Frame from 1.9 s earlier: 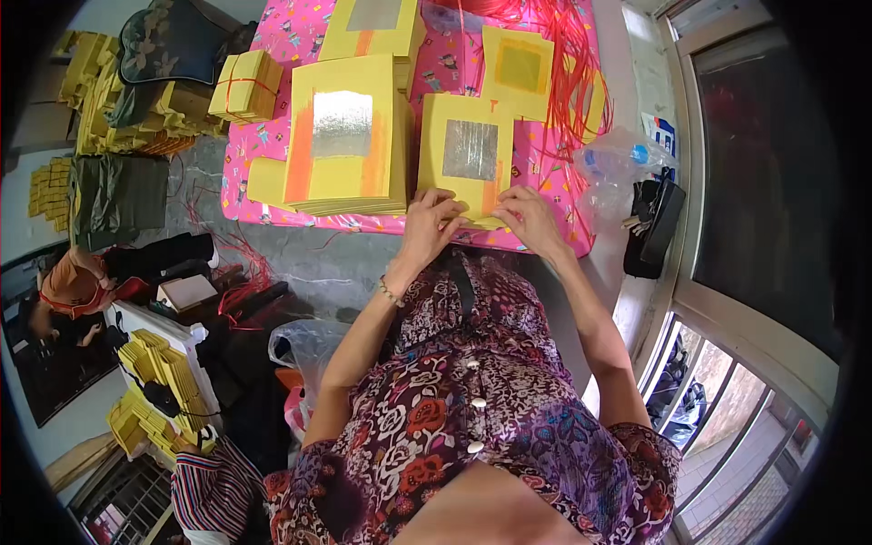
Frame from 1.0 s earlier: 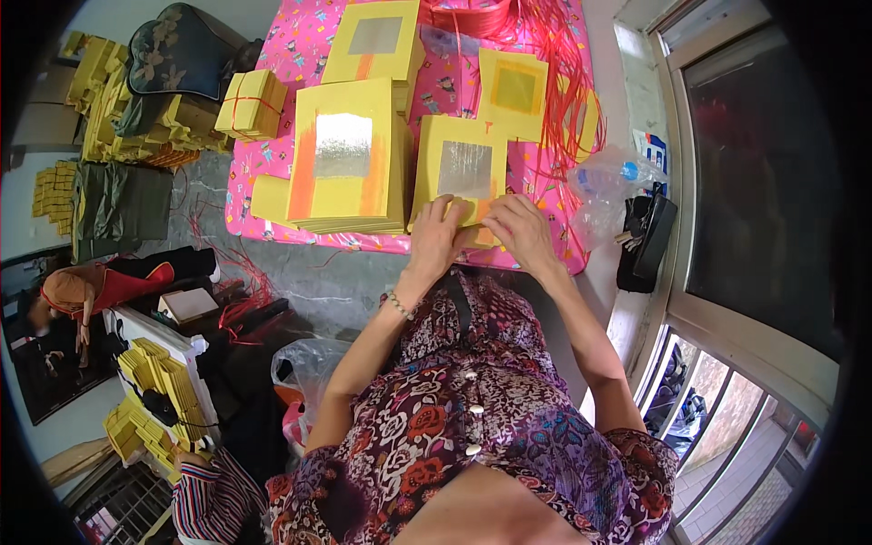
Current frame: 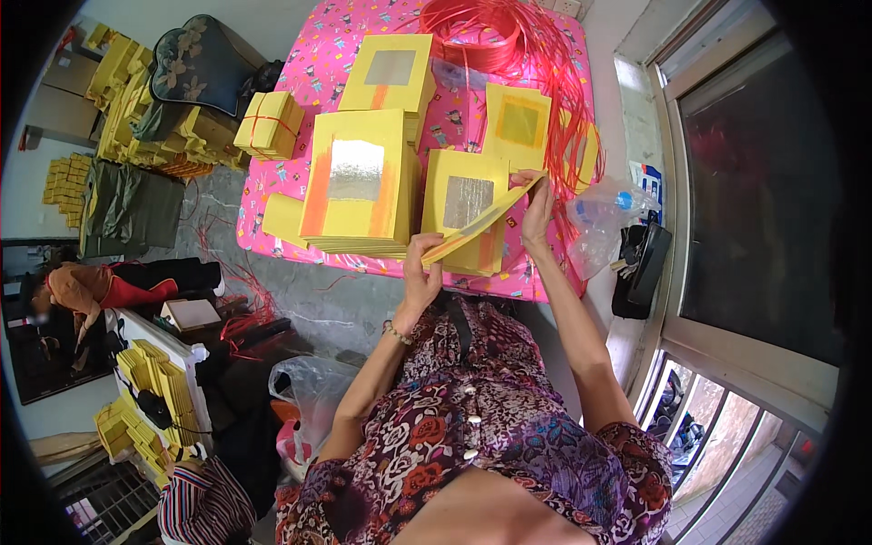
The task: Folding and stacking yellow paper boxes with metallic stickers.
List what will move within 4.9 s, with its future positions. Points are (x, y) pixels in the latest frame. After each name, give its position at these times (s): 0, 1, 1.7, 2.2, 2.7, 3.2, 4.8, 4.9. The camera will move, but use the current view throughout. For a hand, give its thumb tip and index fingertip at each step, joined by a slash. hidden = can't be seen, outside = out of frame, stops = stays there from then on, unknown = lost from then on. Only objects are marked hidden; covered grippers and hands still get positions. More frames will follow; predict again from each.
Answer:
bunch of yellow paper sheets with silver foil: (485, 221) (498, 248) (493, 242) (494, 241) (494, 244) (492, 248) stops
left hand: (440, 247)/(439, 241) (478, 243)/(468, 225) (482, 230)/(486, 219) (483, 229)/(485, 214) (483, 233)/(481, 213) (479, 239)/(471, 216) (477, 241)/(473, 219) (473, 235)/(471, 216)
right hand: (549, 180)/(522, 175) (508, 211)/(488, 211) (505, 229)/(500, 218) (505, 232)/(500, 219) (500, 240)/(500, 219) (501, 240)/(494, 229) (516, 220)/(510, 214) (513, 220)/(505, 219)

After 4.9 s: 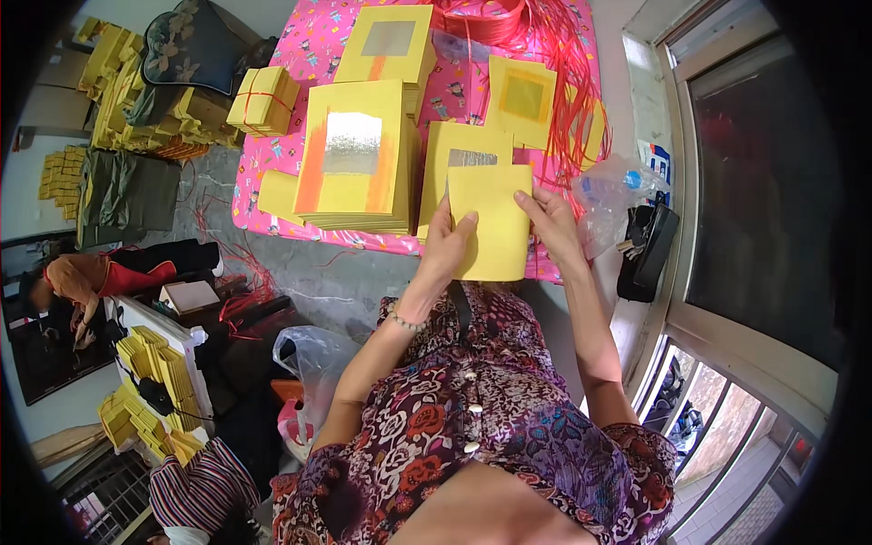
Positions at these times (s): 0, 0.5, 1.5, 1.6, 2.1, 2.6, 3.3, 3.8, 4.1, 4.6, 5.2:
bunch of yellow paper sheets with silver foil: (489, 222) (496, 214) (482, 195) (481, 194) (498, 217) (516, 213) (531, 210) (534, 197) stops
left hand: (476, 210)/(473, 190) (481, 199)/(483, 183) (458, 193)/(456, 178) (457, 194)/(454, 179) (470, 214)/(470, 199) (485, 214)/(483, 200) (445, 240)/(449, 224) (460, 247)/(466, 229) (462, 247)/(464, 230) (467, 243)/(461, 230) (466, 237)/(460, 228)
right hand: (517, 195)/(509, 194) (517, 206)/(509, 208) (506, 228)/(497, 226) (506, 227)/(497, 226) (515, 214)/(508, 219) (527, 232)/(522, 236) (547, 219)/(553, 220) (505, 246)/(513, 222) (500, 252)/(502, 229) (503, 245)/(505, 238) (507, 250)/(507, 222)

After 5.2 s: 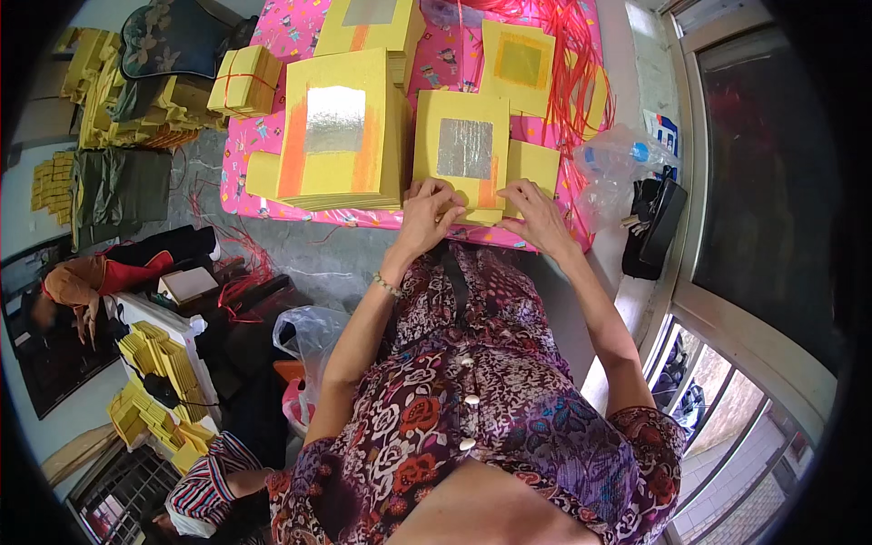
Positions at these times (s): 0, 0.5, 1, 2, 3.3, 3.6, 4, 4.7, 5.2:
bunch of yellow paper sheets with silver foil: (462, 153) (462, 153) (460, 151) (462, 151) (465, 150) (473, 145) (482, 163) (480, 164) (499, 186)
left hand: (461, 211)/(455, 201) (461, 221)/(459, 201) (462, 214)/(455, 200) (456, 201)/(451, 182) (468, 219)/(459, 187) (443, 199)/(446, 179) (433, 197)/(436, 188) (431, 201)/(423, 191) (480, 194)/(475, 163)
right hand: (506, 223)/(505, 194) (509, 218)/(507, 194) (508, 216)/(516, 186) (499, 226)/(507, 192) (489, 194)/(489, 186) (500, 158)/(496, 151) (546, 108)/(526, 91) (554, 120)/(522, 125) (492, 145)/(474, 146)

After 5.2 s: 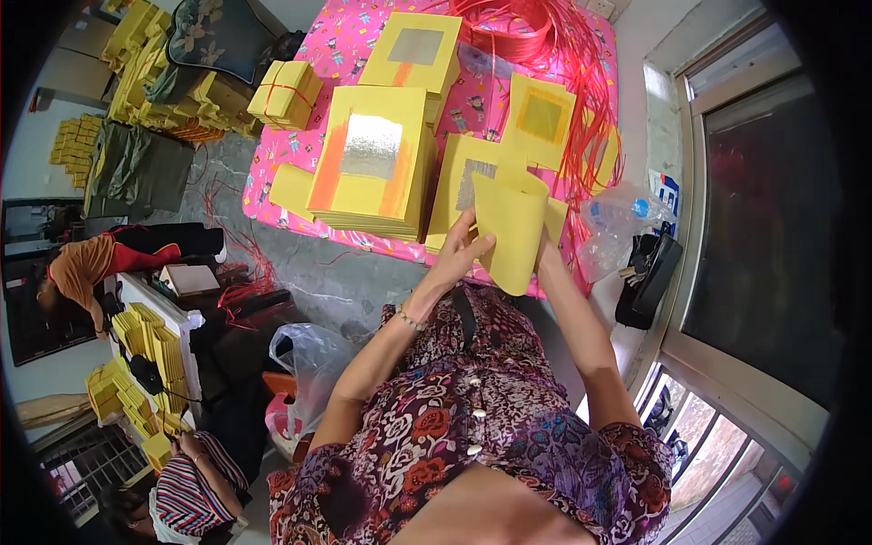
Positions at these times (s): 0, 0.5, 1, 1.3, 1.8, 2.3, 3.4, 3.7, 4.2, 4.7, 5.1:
bunch of yellow paper sheets with silver foil: (511, 229) (509, 237) (487, 227) (487, 225) (496, 223) (502, 227) (484, 242) (481, 244) (480, 245) (482, 231) (477, 224)
left hand: (494, 234)/(492, 206) (495, 241)/(495, 223) (471, 219)/(455, 194) (468, 213)/(475, 197) (483, 221)/(481, 199) (486, 231)/(484, 208) (470, 231)/(469, 212) (467, 232)/(470, 216) (465, 233)/(469, 218) (467, 220)/(468, 200) (460, 218)/(459, 199)
right hand: (510, 191)/(493, 190) (517, 199)/(497, 199) (503, 212)/(497, 199) (503, 209)/(498, 198) (506, 218)/(509, 196) (513, 231)/(522, 201) (514, 203)/(510, 204) (513, 214)/(506, 218) (501, 240)/(496, 251) (504, 247)/(497, 253) (506, 256)/(500, 260)

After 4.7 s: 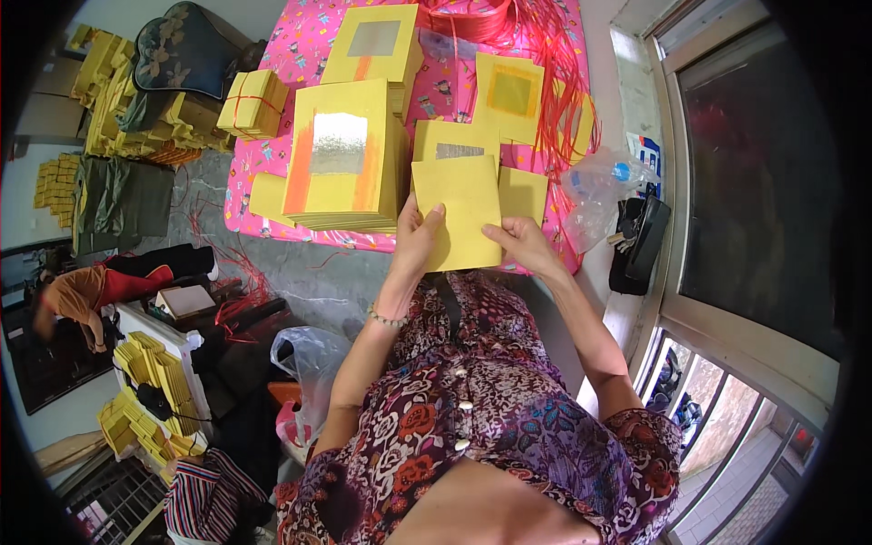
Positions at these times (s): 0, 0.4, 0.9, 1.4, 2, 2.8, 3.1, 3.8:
bunch of yellow paper sheets with silver foil: (458, 214) (454, 202) (502, 223) (499, 219) (529, 201) (522, 198) (511, 198) (511, 198)
left hand: (442, 205)/(441, 184) (435, 204)/(432, 185) (459, 225)/(458, 205) (457, 223)/(456, 207) (442, 235)/(440, 229) (442, 237)/(441, 228) (441, 241)/(439, 225) (449, 243)/(449, 222)
right hand: (484, 227)/(479, 235) (488, 237)/(483, 242) (502, 193)/(496, 200) (497, 243)/(494, 249) (543, 217)/(539, 221) (533, 213)/(543, 214) (526, 212)/(538, 199) (489, 247)/(489, 222)

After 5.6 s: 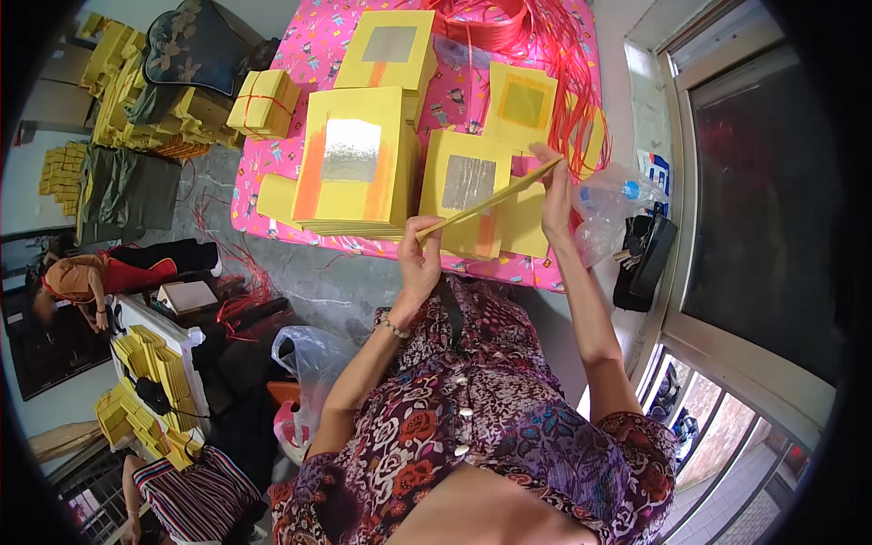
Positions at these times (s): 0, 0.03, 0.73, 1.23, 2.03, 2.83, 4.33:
bunch of yellow paper sheets with silver foil: (490, 200) (491, 200) (494, 222) (511, 251) (499, 228) (502, 229) (473, 234)
left hand: (439, 229)/(440, 223) (438, 229)/(439, 223) (441, 230)/(441, 224) (494, 260)/(501, 227) (475, 221)/(476, 197) (478, 228)/(473, 199) (455, 222)/(457, 204)
right hand: (566, 162)/(541, 154) (564, 161)/(536, 157) (565, 171)/(535, 177) (508, 208)/(482, 200) (510, 220)/(509, 198) (502, 229)/(514, 193) (507, 206)/(497, 210)

